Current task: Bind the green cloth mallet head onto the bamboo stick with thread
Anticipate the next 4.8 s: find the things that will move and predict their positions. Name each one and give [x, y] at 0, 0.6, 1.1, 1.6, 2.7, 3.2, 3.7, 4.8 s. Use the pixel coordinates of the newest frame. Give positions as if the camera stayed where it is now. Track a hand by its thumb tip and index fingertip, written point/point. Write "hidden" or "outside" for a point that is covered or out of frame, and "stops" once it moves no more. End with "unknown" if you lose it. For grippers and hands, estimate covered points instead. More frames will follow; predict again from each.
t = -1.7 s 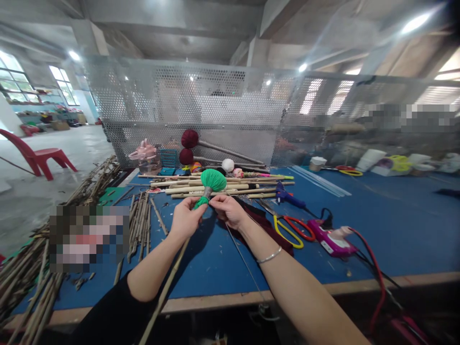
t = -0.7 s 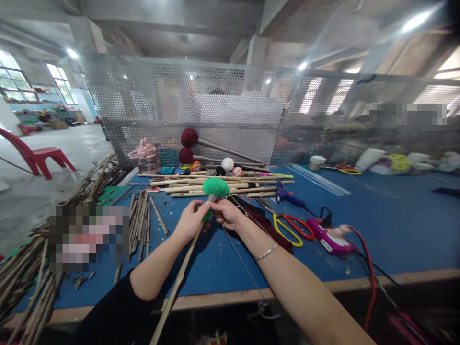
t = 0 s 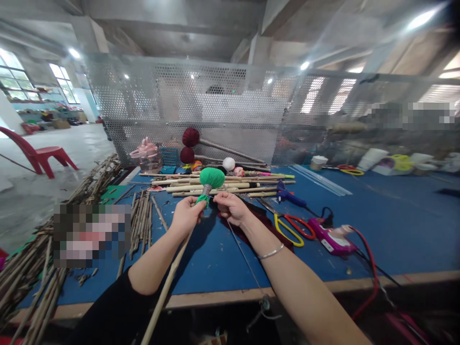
bamboo mallet with green cloth head: [205, 195] [211, 198] [209, 197] [209, 200] [176, 193] [184, 192] [186, 192] [177, 188]
thin grey thread: [246, 261] [243, 259] [239, 253] [240, 256] hidden [246, 241] [237, 219] [198, 246]
left hand: [208, 201]/[202, 205] [207, 202]/[209, 207] [210, 203]/[206, 203] [207, 203]/[208, 207] [181, 191]/[178, 199] [187, 193]/[185, 200] [188, 191]/[187, 200] [180, 187]/[180, 195]

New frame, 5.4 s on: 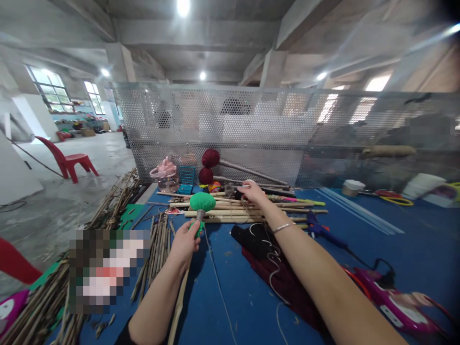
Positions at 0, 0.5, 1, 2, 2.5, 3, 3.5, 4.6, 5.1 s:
bamboo mallet with green cloth head: [199, 218] [210, 222] [226, 221] [230, 236] [235, 236] [237, 236] [233, 230] [234, 231] [239, 237]
thin grey thread: [219, 286] [219, 286] [249, 293] [252, 307] [253, 310] [251, 315] [252, 314] [256, 316] [257, 318]
left hand: [204, 219]/[200, 224] [215, 225]/[212, 228] [231, 226]/[226, 228] [237, 244]/[227, 244] [238, 243]/[235, 249] [240, 249]/[231, 244] [235, 242]/[229, 245] [235, 241]/[232, 250] [238, 246]/[240, 256]
right hand: [237, 188]/[240, 185] [225, 227]/[223, 224] [240, 227]/[239, 234] [234, 240]/[232, 244] [239, 242]/[234, 238] [236, 238]/[238, 240] [242, 240]/[245, 243] [243, 237]/[241, 243] [244, 244]/[235, 237]

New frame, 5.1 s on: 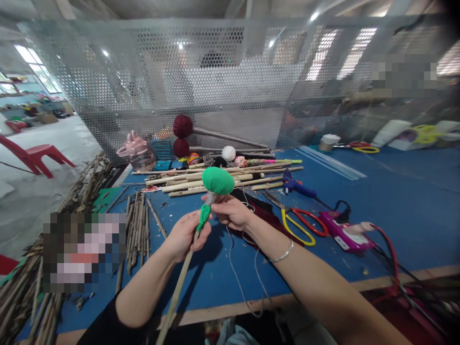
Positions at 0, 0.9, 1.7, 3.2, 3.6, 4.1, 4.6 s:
thin grey thread: [233, 265] [236, 266] [237, 270] [247, 267] [249, 268] [248, 264] [247, 263]
right hand: [211, 208]/[206, 203] [207, 207]/[210, 210] [210, 211]/[210, 212] [205, 211]/[210, 211] [207, 210]/[213, 210] [207, 207]/[214, 210] [208, 205]/[211, 205]

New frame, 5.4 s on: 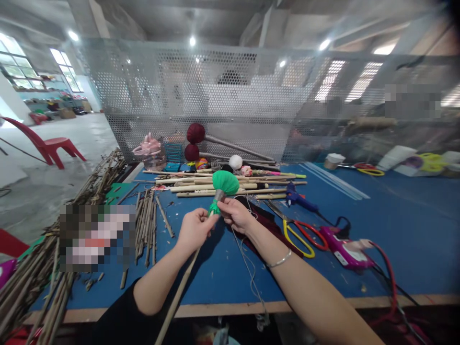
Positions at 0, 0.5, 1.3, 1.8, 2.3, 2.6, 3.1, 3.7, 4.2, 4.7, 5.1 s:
thin grey thread: [247, 265] [247, 266] [247, 267] [244, 265] [241, 267] [243, 264] [241, 263] [242, 263] [242, 263] stops
left hand: [219, 215]/[211, 224] [220, 218]/[213, 217] [213, 209]/[213, 215] [215, 213]/[212, 216] [217, 216]/[213, 219] [216, 214]/[209, 222] [217, 215]/[214, 212] [218, 213]/[216, 216] [215, 217]/[210, 218] [215, 210]/[210, 216] [218, 217]/[210, 213]
right hand: [217, 203]/[218, 206] [212, 206]/[216, 211] [216, 205]/[221, 208] [215, 206]/[215, 206] [212, 210]/[218, 215] [214, 208]/[216, 211] [212, 209]/[217, 212] [216, 205]/[214, 207] [210, 209]/[215, 213] [216, 204]/[219, 208] [209, 209]/[215, 215]

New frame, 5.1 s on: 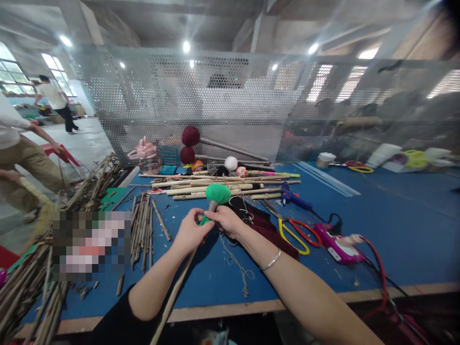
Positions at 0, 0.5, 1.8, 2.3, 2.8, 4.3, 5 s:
bamboo mallet with green cloth head: [211, 208] [207, 202] [196, 205] [187, 202] [188, 204] [186, 202] [185, 201]
thin grey thread: [235, 262] [237, 257] [226, 247] hidden hidden [251, 198] [262, 195]
left hand: [214, 219]/[207, 214] [210, 215]/[204, 214] [198, 203]/[197, 212] [189, 200]/[188, 208] [192, 202]/[191, 212] [189, 200]/[188, 210] [187, 200]/[187, 209]
right hand: [205, 211]/[211, 217] [212, 208]/[216, 210] [208, 230]/[211, 232] unknown

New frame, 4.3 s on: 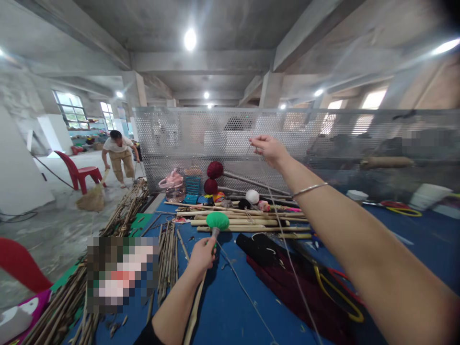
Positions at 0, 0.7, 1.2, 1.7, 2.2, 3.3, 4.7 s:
bamboo mallet with green cloth head: [214, 236] [213, 234] [215, 234] [216, 236] [217, 235] [228, 231] [243, 242]
thin grey thread: [284, 240] [303, 242] [268, 282] [262, 264] [250, 236] [271, 299] [273, 308]
left hand: [218, 234]/[215, 245] [215, 234]/[214, 243] [218, 234]/[215, 245] [219, 233]/[217, 245] [219, 234]/[217, 243] [231, 237]/[227, 244] [242, 249]/[235, 242]
right hand: [251, 142]/[253, 145] [286, 118]/[284, 125] [246, 225]/[249, 230] [231, 202]/[233, 207] [241, 153]/[239, 155] [239, 239]/[241, 243] [244, 246]/[237, 245]

